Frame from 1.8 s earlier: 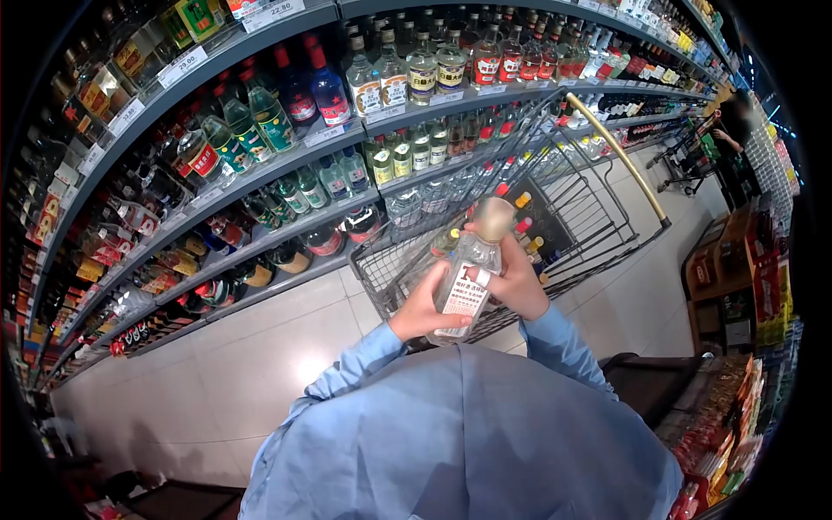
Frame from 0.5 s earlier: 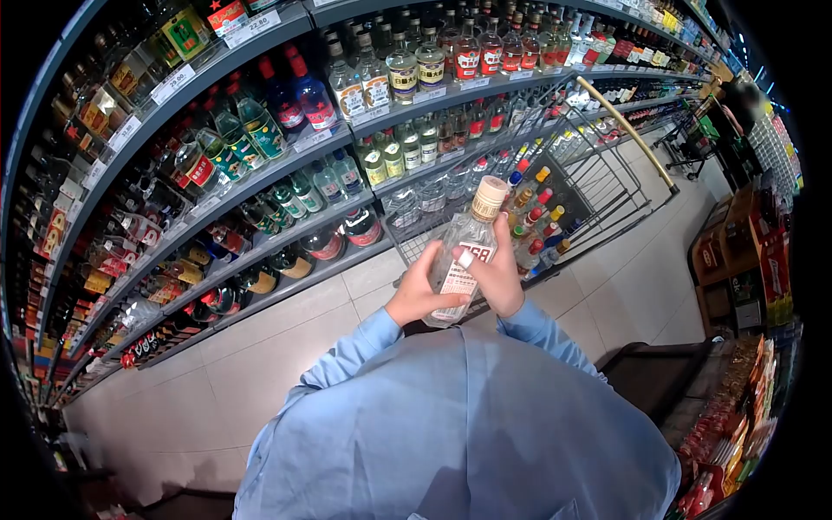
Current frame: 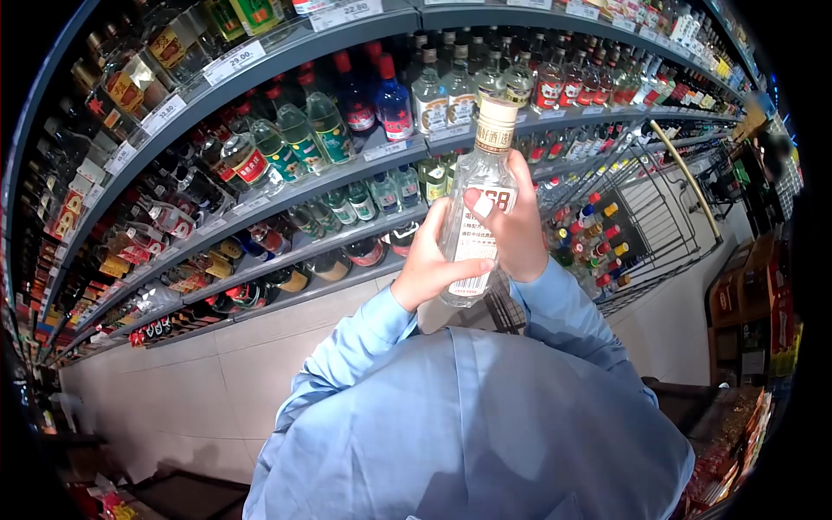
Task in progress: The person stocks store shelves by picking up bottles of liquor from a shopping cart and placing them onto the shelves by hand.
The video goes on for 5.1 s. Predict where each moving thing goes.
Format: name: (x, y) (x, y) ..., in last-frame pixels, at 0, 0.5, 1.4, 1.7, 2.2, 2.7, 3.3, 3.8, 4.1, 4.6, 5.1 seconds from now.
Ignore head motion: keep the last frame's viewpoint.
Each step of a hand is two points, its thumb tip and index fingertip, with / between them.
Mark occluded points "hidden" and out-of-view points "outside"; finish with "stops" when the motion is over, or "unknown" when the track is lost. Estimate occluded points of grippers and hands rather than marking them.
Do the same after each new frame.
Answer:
clear square T68 liquor bottle: (477, 211) (361, 140) (409, 44) (415, 37) (429, 38) (430, 44) (423, 31) (426, 40) (432, 40) (419, 12) outside
left hand: (489, 262)/(470, 205) (366, 192)/(368, 135) (411, 114)/(403, 66) (426, 101)/(410, 63) (439, 97)/(423, 62) (441, 102)/(411, 65) (439, 105)/(401, 65) (439, 110)/(406, 74) (437, 116)/(409, 72) (440, 103)/(364, 52) (399, 81)/(411, 51)
right hand: (465, 192)/(482, 152) (333, 110)/(351, 77) outside outside outside (469, 1)/outside outside outside outside outside outside

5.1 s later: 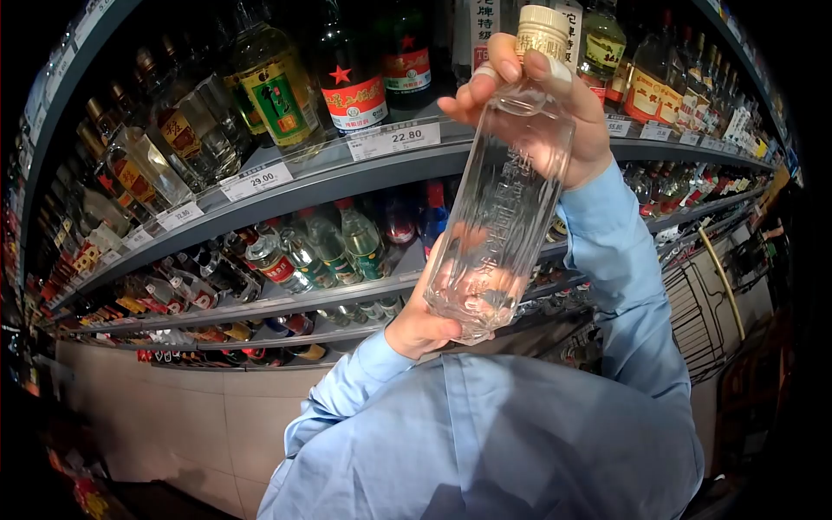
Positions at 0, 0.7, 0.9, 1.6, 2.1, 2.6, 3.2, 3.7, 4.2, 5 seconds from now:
clear square T68 liquor bottle: (504, 188) (510, 147) (549, 60) (515, 26) (506, 39) (508, 47) (505, 47) stops
left hand: (453, 331)/(471, 228) (505, 278)/(453, 191) (508, 185)/(450, 77) (526, 88)/(486, 48) (520, 96)/(484, 68) (523, 95)/(486, 70) (510, 92)/(465, 76) (441, 279)/(443, 272) (477, 386)/(482, 380) (602, 443)/(601, 439)
right hand: (538, 60)/(503, 63) (548, 15)/(521, 10) unknown

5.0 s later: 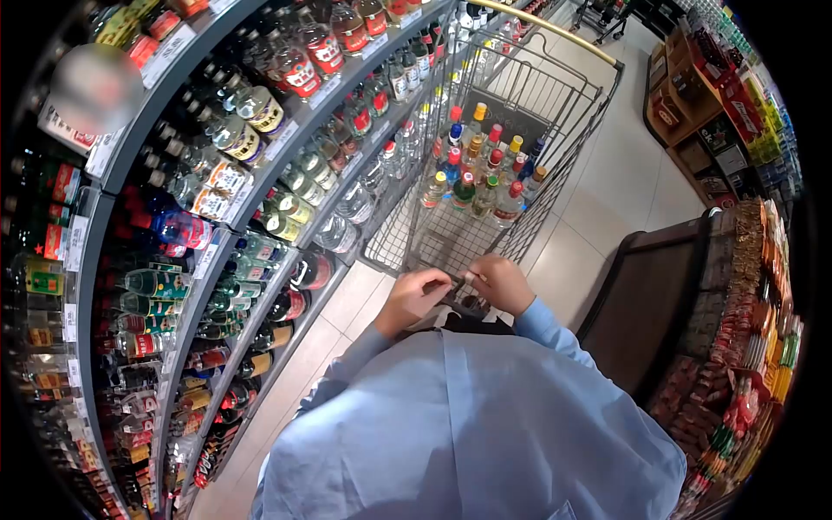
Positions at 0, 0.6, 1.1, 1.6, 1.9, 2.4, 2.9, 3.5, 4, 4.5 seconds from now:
green bottle with red star label: (464, 191) (461, 194) (459, 197) (456, 228) (473, 202) (477, 236) (409, 261) (114, 289) (19, 214) (30, 202)
left hand: (448, 288)/(448, 283) (455, 236)/(450, 226) (442, 245)/(438, 236) (450, 252)/(442, 207) (481, 241)/(469, 202) (456, 289)/(459, 242) (384, 343)/(376, 271) (132, 356)/(85, 305) unknown
right hand: (466, 275)/(478, 277) (462, 176)/(460, 169) (461, 197)/(461, 199) (469, 208)/(464, 201) (475, 146)/(475, 142) (485, 168)/(479, 168) (399, 198)/(397, 199) (53, 302)/(52, 289) unknown

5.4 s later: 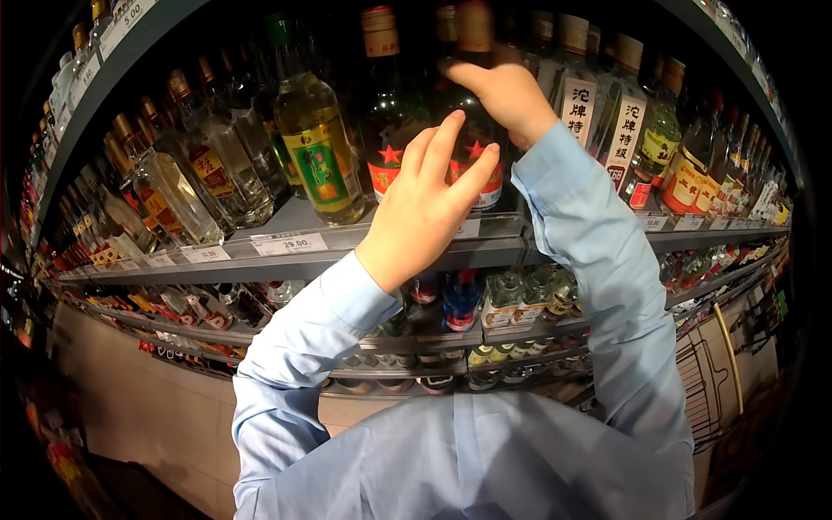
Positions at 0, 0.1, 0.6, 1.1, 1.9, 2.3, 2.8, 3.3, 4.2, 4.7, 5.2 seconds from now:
clear bottle with yellow label and gold cap: (588, 422) (588, 422) (588, 422) (588, 422) (588, 422) (588, 422) (588, 422) (588, 420) (569, 454) (633, 455) (640, 426)
left hand: (463, 191)/(497, 153) (460, 193)/(493, 157) (454, 196)/(488, 170) (479, 232)/(483, 189) (436, 385)/(442, 371) (486, 438)/(495, 434) (518, 449)/(522, 448) (558, 449)/(559, 447) (575, 449)/(576, 446) (607, 459)/(622, 439) (625, 461)/(638, 432)
right hand: (448, 71)/(450, 61) (445, 66)/(450, 57) (440, 64)/(449, 54) (439, 56)/(461, 41) (557, 377)/(550, 375) (560, 497)/(561, 493) (590, 456)/(594, 453) (596, 415)/(605, 415) (578, 452)/(584, 449) (647, 452)/(650, 448) (653, 443)/(663, 391)

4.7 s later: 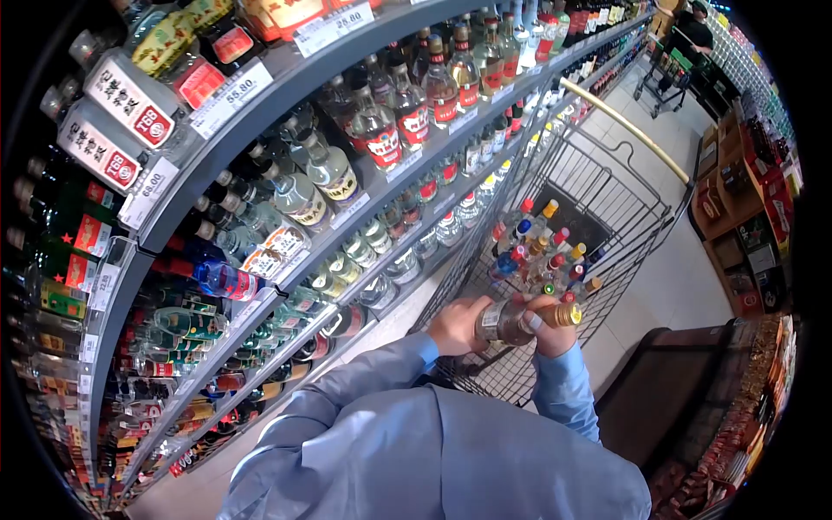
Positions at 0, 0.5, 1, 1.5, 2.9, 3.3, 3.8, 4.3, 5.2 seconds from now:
clear bottle with yellow label and gold cap: (517, 322) (424, 320) (291, 356) (198, 366) outside outside (187, 7) (162, 18) (162, 18)
left hand: (486, 340)/(489, 308) (440, 372)/(450, 318) (336, 404)/(324, 344) (242, 402)/(237, 374) (231, 69)/(189, 33) (254, 82)/(241, 50) (258, 88)/(243, 56) (252, 137)/(229, 89) (308, 373)/(309, 363)
right hand: (523, 319)/(527, 310) (430, 355)/(418, 260) (256, 350)/(245, 323) (152, 347)/(153, 336) outside outside outside outside (334, 337)/(332, 338)

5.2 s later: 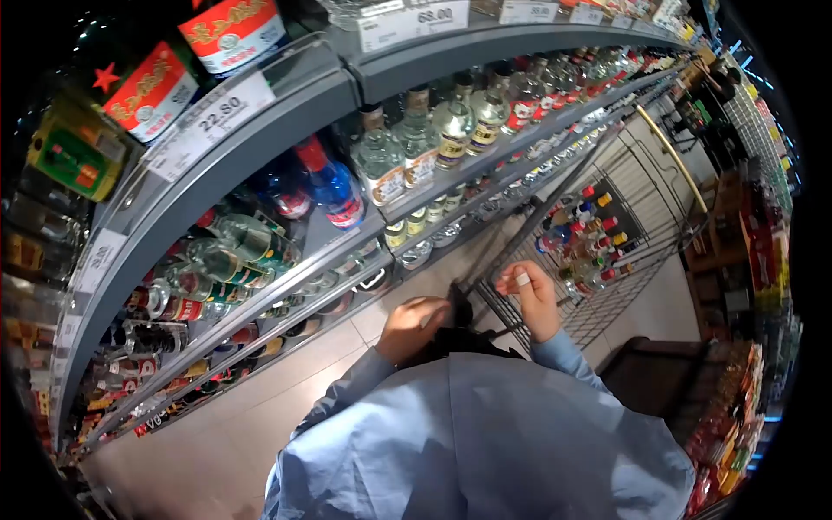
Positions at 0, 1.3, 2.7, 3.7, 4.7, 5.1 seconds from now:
blue bottle with red cap and label: (551, 240) (551, 240) (557, 237) (627, 301) (548, 346) (385, 303)
left hand: (442, 316)/(445, 304) (575, 351)/(577, 342) (555, 250)/(549, 249) (630, 327)/(626, 298) (546, 407)/(543, 352) (373, 356)/(344, 292)
right hand: (518, 269)/(506, 272) (612, 316)/(600, 320) (564, 225)/(570, 227) (666, 261)/(662, 259) (604, 305)/(602, 304) (358, 309)/(376, 316)

